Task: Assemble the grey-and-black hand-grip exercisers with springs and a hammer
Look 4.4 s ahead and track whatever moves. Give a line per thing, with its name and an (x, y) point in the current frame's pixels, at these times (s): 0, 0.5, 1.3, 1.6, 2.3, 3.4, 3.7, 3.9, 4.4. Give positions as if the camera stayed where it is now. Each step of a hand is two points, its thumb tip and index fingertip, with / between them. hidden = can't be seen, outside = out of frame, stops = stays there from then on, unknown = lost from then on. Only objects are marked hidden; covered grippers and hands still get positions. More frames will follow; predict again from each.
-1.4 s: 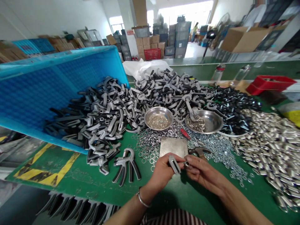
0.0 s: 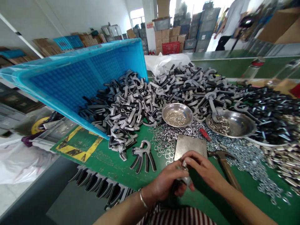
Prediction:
grey-and-black slotted grip handle: (184, 179) (167, 152) (188, 155) (188, 152) (198, 164) (197, 158) (197, 162) (195, 162) (192, 158)
silver coil spring: (185, 164) (162, 147) (184, 147) (183, 139) (195, 148) (190, 142) (190, 145) (189, 147) (191, 151)
black-knobbed adjusting screw: (210, 129) hidden hidden hidden (266, 134) (213, 155) (209, 159) (208, 165) (203, 162)
left hand: (185, 168)/(186, 168) (168, 145)/(170, 150) (193, 149)/(192, 152) (192, 142)/(190, 147) (204, 149)/(201, 155) (197, 143)/(198, 149) (197, 147)/(198, 151) (197, 151)/(195, 154) (196, 154)/(194, 157)
right hand: (184, 162)/(182, 164) (183, 153)/(181, 153) (195, 167)/(189, 157) (240, 150)/(234, 146) (265, 135)/(264, 131) (213, 157)/(209, 153) (209, 165)/(205, 158) (208, 170)/(205, 164) (199, 163)/(199, 175)

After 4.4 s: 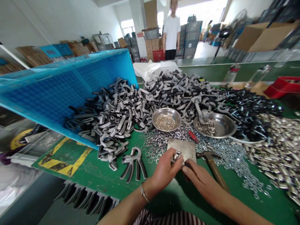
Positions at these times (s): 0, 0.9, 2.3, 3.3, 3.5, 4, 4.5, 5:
wooden-handled claw hammer: (214, 169) (214, 169) (214, 169) (214, 169) (214, 169) (214, 169) (217, 174) (219, 175)
grey-and-black slotted grip handle: (178, 161) (175, 164) (173, 167) (180, 177) (179, 170) (181, 150) (177, 153) (177, 153)
silver coil spring: (177, 154) (169, 152) (168, 160) (179, 174) (178, 166) (182, 144) stops
black-knobbed adjusting screw: (186, 164) (185, 165) (180, 168) hidden hidden hidden (180, 157) (180, 157)
left hand: (181, 157)/(180, 160) (173, 153)/(176, 158) (176, 159)/(175, 163) (182, 162)/(183, 163) (181, 163)/(184, 165) (185, 149)/(182, 146) (205, 129)/(206, 131) (199, 128)/(198, 130)
right hand: (184, 166)/(185, 177) (186, 169)/(186, 165) (180, 165)/(177, 182) (188, 164)/(183, 180) (188, 167)/(185, 178) (191, 167)/(192, 172) (222, 186)/(220, 181) (218, 179)/(212, 180)

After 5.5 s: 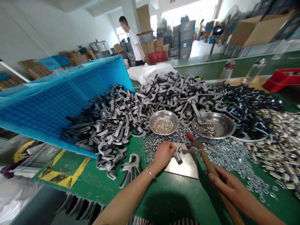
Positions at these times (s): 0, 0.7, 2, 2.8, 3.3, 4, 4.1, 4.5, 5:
wooden-handled claw hammer: (212, 172) (198, 160) (223, 175) stops
grey-and-black slotted grip handle: (176, 156) (178, 158) (184, 172) (184, 189) (188, 190) (183, 170) (181, 169) (180, 166) (180, 166)
grey-and-black hooked grip handle: hidden hidden (158, 89) (167, 174) (176, 173) (176, 159) (176, 155) (178, 153) (178, 153)
silver coil spring: (180, 149) hidden (192, 161) (184, 163) (189, 169) (186, 153) stops
black-knobbed adjusting screw: (180, 161) (180, 163) hidden hidden hidden (191, 165) stops
left hand: (176, 147)/(174, 150) (183, 165)/(172, 142) (160, 94)/(159, 93) (168, 165)/(171, 170) (179, 173)/(181, 170) (189, 164)/(182, 154) (187, 154)/(180, 150) (203, 126)/(203, 128) (192, 136)/(192, 134)
right hand: (209, 175)/(204, 171) (201, 163)/(201, 166) (190, 160)/(186, 159) (180, 170)/(184, 174) (185, 174)/(188, 180) (194, 147)/(192, 146) (205, 134)/(204, 136) (209, 128)/(209, 128) (212, 125)/(210, 126)

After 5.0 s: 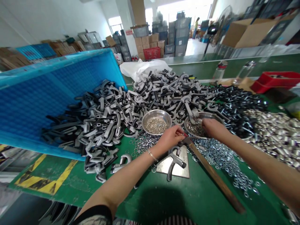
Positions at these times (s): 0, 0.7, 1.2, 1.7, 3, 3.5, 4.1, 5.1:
wooden-handled claw hammer: (211, 173) (211, 173) (211, 173) (194, 149) (216, 184) stops
small red-handled screwdriver: (186, 135) (186, 135) (186, 135) (186, 135) (186, 135) (188, 137) (178, 145) (185, 138)
grey-and-black slotted grip handle: (172, 166) (171, 167) (170, 168) (175, 164) (164, 157) (165, 161) (164, 162) (164, 164)
grey-and-black hooked grip handle: (170, 154) (175, 151) (175, 152) (173, 152) (174, 164) stops
silver coil spring: (178, 152) (179, 155) (178, 154) (178, 156) (166, 148) stops
black-knobbed adjusting screw: (183, 165) (182, 169) (182, 168) (181, 170) hidden hidden hidden (158, 154)
left hand: (184, 137)/(184, 134) (175, 153)/(171, 152) (176, 155)/(175, 155) (175, 166)/(176, 156) (166, 159)/(166, 148) (168, 164)/(166, 153) (168, 164)/(166, 153) (158, 137)/(158, 136)
right hand: (204, 125)/(202, 126) (184, 154)/(185, 157) (182, 149)/(182, 153) (194, 154)/(198, 154) (196, 146)/(198, 149) (184, 139)/(185, 142) (173, 148)/(174, 148) (182, 135)/(184, 135)

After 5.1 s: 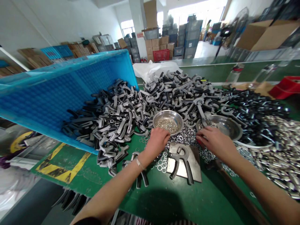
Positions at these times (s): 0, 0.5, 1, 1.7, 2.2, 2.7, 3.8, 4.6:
grey-and-black slotted grip handle: (176, 164) (176, 164) (176, 164) (175, 168) (175, 168) (176, 168) (174, 171) (176, 167)
left hand: (170, 137)/(170, 137) (164, 126)/(163, 127) (176, 143)/(176, 144) (181, 156)/(179, 156) (176, 163)/(181, 156) (180, 157)/(179, 157) (181, 157)/(179, 156) (176, 164)/(181, 156)
right hand: (195, 137)/(197, 137) (170, 127)/(170, 123) (169, 128)/(169, 124) (187, 154)/(187, 155) (181, 157)/(181, 158) (186, 162)/(179, 156) (193, 168)/(181, 158) (202, 165)/(192, 157)

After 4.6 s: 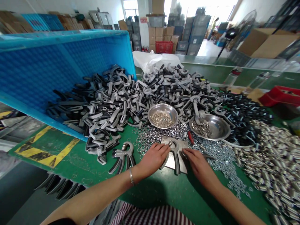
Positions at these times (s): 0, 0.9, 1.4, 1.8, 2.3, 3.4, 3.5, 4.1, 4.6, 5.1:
wooden-handled claw hammer: hidden (204, 168) (189, 160) (198, 168) (200, 169) (201, 173) (202, 173) (201, 173) (209, 167) (200, 153)
grey-and-black hooked grip handle: (177, 160) (177, 159) (177, 160) (177, 160) (177, 160) (175, 166) stops
left hand: (167, 156)/(172, 149) (165, 150)/(166, 147) (165, 148)/(166, 145) (159, 120)/(159, 121) (170, 124)/(169, 124) (176, 143)/(174, 146) (176, 144)/(174, 146) (177, 145)/(175, 146) (176, 148)/(174, 143) (164, 160)/(165, 161)
right hand: (190, 158)/(182, 151) (208, 176)/(207, 188) (192, 163)/(192, 171) (200, 170)/(194, 176) (198, 171)/(193, 174) (196, 170)/(194, 176) (196, 170)/(194, 176) (196, 170)/(195, 175) (206, 171)/(202, 172) (198, 155)/(199, 165)

